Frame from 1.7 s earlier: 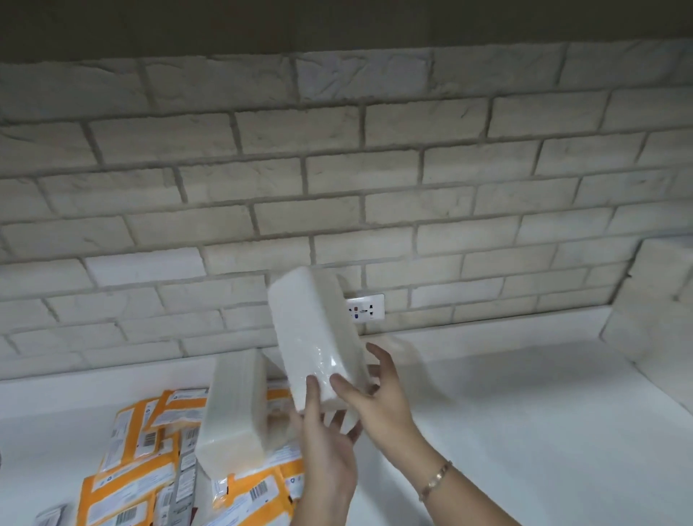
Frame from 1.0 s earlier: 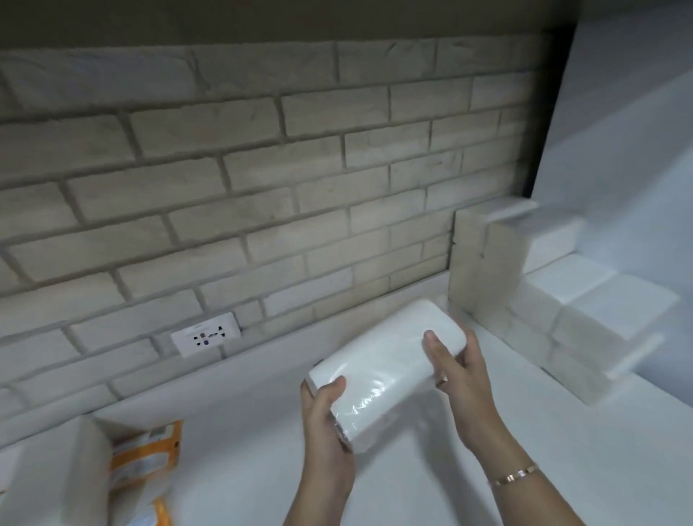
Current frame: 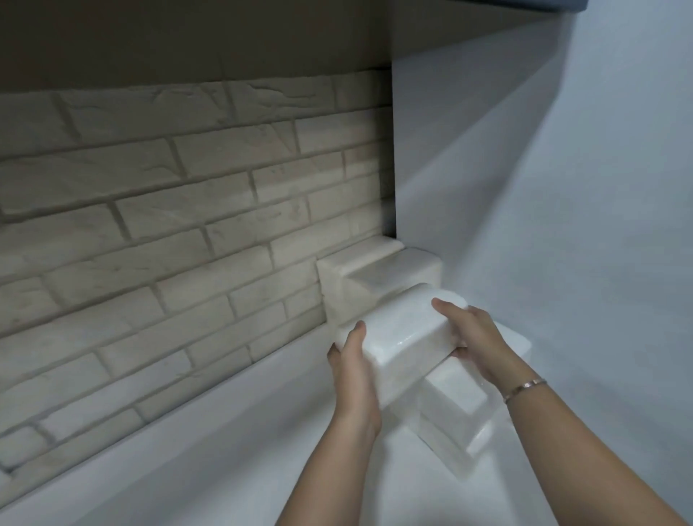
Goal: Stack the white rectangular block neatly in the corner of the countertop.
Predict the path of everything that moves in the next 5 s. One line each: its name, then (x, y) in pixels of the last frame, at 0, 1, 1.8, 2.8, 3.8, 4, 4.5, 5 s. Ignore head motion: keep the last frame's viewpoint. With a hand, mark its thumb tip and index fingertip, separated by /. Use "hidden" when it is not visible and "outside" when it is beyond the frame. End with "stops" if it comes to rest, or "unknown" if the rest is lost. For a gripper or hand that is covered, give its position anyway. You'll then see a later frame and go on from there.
white plastic-wrapped block: (403, 338) (441, 305) (433, 306) stops
left hand: (373, 320)/(359, 328) (393, 297)/(380, 311) (272, 467)/(284, 464) (450, 434)/(422, 413) (472, 448)/(416, 398) (412, 476)/(386, 435) outside outside
right hand: (432, 301)/(433, 311) (459, 322)/(471, 304) (467, 409)/(501, 424) (504, 432)/(505, 427) (513, 448)/(499, 442) (496, 452)/(480, 442) outside/(363, 522) outside

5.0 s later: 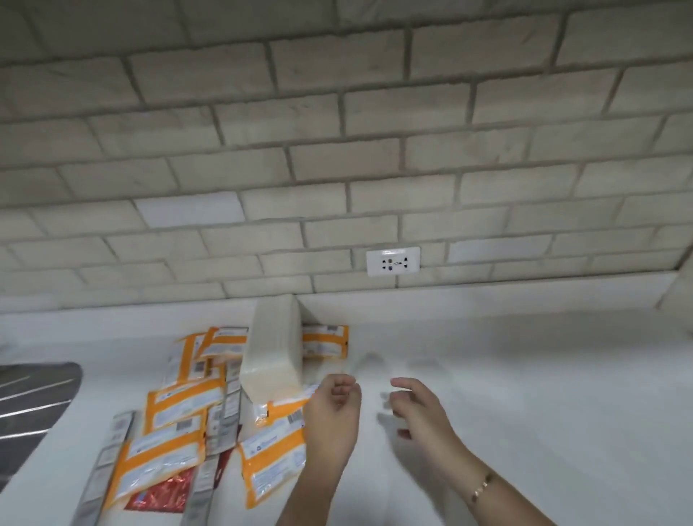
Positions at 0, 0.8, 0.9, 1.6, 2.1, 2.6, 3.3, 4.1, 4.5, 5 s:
white plastic-wrapped block: (273, 347) (318, 356) (366, 355) (667, 371) outside outside outside outside outside outside
left hand: (345, 387)/(344, 380) (320, 381)/(289, 366) (349, 378)/(335, 371) outside/(652, 347) outside outside outside outside outside (623, 412)/(621, 419)
right hand: (387, 402)/(382, 386) (405, 391)/(406, 376) (430, 385)/(434, 367) outside outside outside outside outside outside (692, 432)/(690, 450)

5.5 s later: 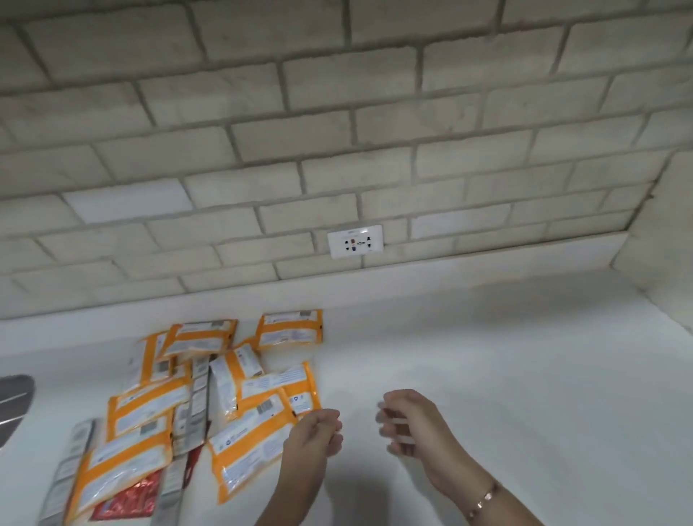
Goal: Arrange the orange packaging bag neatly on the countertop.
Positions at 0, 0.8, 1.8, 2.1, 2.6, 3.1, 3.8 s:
orange Tender Love packet: (252, 445) (248, 441) (334, 382) (422, 361) (510, 321) (523, 290) (518, 290)
left hand: (330, 425)/(338, 429) (268, 462)/(240, 419) (325, 380)/(342, 362) (414, 359)/(418, 359) (507, 349)/(506, 345) (473, 364)/(472, 351) (427, 390)/(434, 384)
right hand: (386, 405)/(382, 407) (317, 430)/(320, 430) (371, 397)/(378, 393) (459, 370)/(466, 352) (506, 352)/(496, 337) (504, 312)/(506, 297) (442, 364)/(441, 346)

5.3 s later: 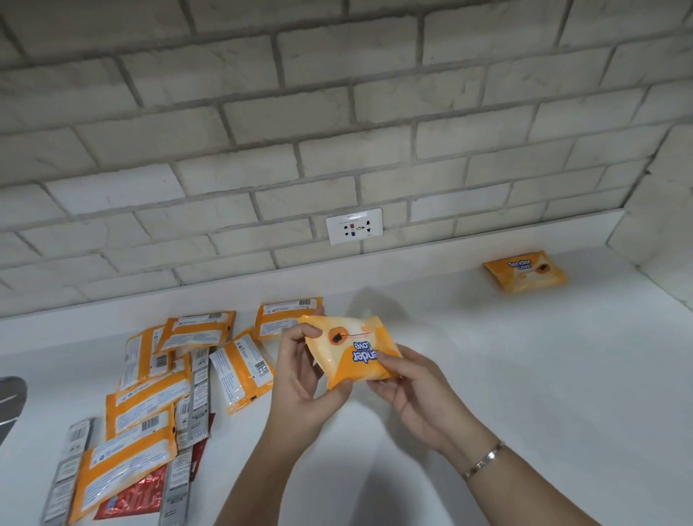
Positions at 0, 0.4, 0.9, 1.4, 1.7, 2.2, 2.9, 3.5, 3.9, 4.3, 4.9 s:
orange Tender Love packet: (351, 349) (369, 356) (367, 357) (417, 361) (451, 358) (473, 315) (465, 278) stops
orange Tender Love packet: (243, 370) (243, 370) (243, 370) (243, 370) (243, 370) (243, 370) (243, 370) (243, 370) (243, 370) (245, 365) (329, 396)
left hand: (351, 388)/(321, 339) (339, 358)/(323, 340) (390, 369)/(386, 354) (423, 377)/(422, 379) (461, 364)/(466, 376) (485, 354)/(467, 342) (477, 320)/(462, 296) (408, 372)/(403, 364) (294, 370)/(287, 363) (282, 366)/(255, 349) (315, 380)/(333, 369)
right hand: (377, 356)/(368, 350) (391, 348)/(397, 333) (418, 336)/(424, 326) (460, 358)/(463, 339) (502, 353)/(499, 340) (491, 336)/(486, 318) (477, 300)/(479, 279) (428, 391)/(420, 371) (394, 404)/(399, 386) (382, 389)/(387, 377) (389, 385)/(385, 372)

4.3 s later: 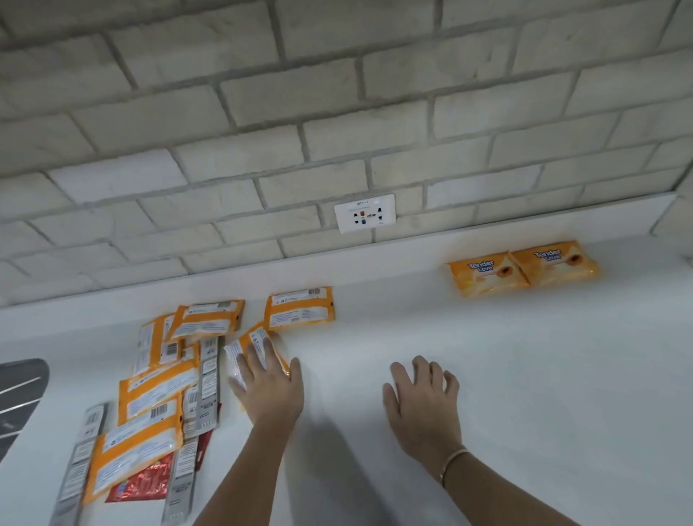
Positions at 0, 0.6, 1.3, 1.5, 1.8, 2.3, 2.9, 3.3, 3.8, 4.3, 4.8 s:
orange Tender Love packet: (256, 358) (336, 397) (441, 396) (485, 365) (513, 341) (515, 311) stops
orange Tender Love packet: (300, 308) (300, 308) (300, 308) (300, 308) (300, 308) (300, 308) (300, 308) (335, 316) (360, 382) (346, 371) (405, 371)
left hand: (292, 360)/(265, 342) (321, 381)/(340, 369) (429, 388)/(435, 388) (476, 360)/(456, 355) (512, 385)/(493, 362) (513, 347)/(491, 325) (422, 345)/(413, 322) (351, 340)/(330, 315) (366, 406)/(348, 371) (334, 367)/(376, 352) (424, 385)/(412, 346)
right hand: (395, 389)/(400, 376) (401, 386)/(398, 371) (474, 383)/(470, 393) (520, 359)/(516, 364) (536, 370)/(529, 358) (533, 341)/(529, 322) (503, 373)/(495, 354) (453, 396)/(445, 364) (450, 398)/(445, 368) (447, 397)/(443, 367) (475, 353)/(453, 361)

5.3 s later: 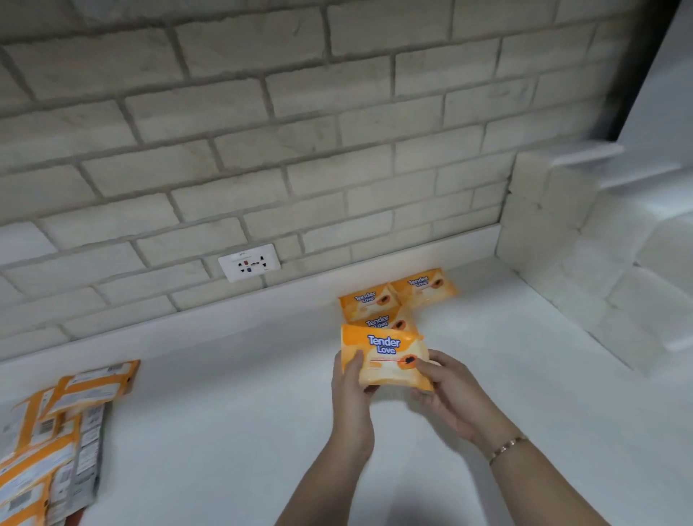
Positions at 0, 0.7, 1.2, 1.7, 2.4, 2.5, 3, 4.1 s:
orange Tender Love packet: (386, 356) (470, 335) (460, 316) (453, 311) (456, 312) (456, 311) (462, 310) hidden
left hand: (369, 355)/(376, 346) (421, 349)/(405, 332) (418, 348)/(399, 329) (419, 348)/(399, 329) (438, 349)/(420, 325) (438, 350)/(422, 328) (414, 371)/(400, 350) outside/(11, 492)
right hand: (418, 363)/(413, 359) (474, 358)/(465, 343) (460, 338)/(456, 328) (452, 339)/(449, 322) (450, 344)/(444, 323) (450, 343)/(445, 323) (464, 345)/(458, 321) (163, 464)/(173, 427)

